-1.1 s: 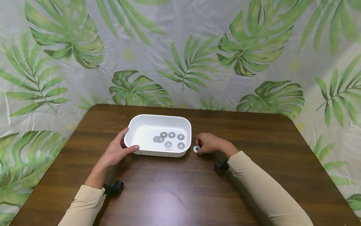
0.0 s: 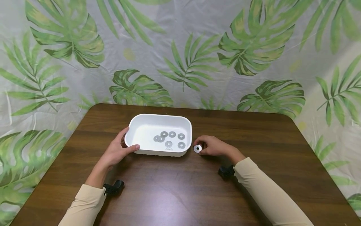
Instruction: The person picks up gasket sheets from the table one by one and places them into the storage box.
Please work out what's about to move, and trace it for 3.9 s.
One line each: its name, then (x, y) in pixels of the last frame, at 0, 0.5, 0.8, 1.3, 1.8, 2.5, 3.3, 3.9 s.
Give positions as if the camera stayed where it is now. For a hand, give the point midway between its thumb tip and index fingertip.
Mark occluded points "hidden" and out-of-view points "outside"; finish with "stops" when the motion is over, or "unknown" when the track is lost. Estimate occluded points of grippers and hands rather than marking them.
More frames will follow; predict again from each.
round silver metal gasket washer: (198, 149) (204, 136) (201, 120) (182, 116) (162, 128) (158, 135) (164, 149) (164, 149)
right hand: (199, 150) (204, 137) (201, 122) (182, 118) (164, 128) (160, 137) (186, 131) (218, 138)

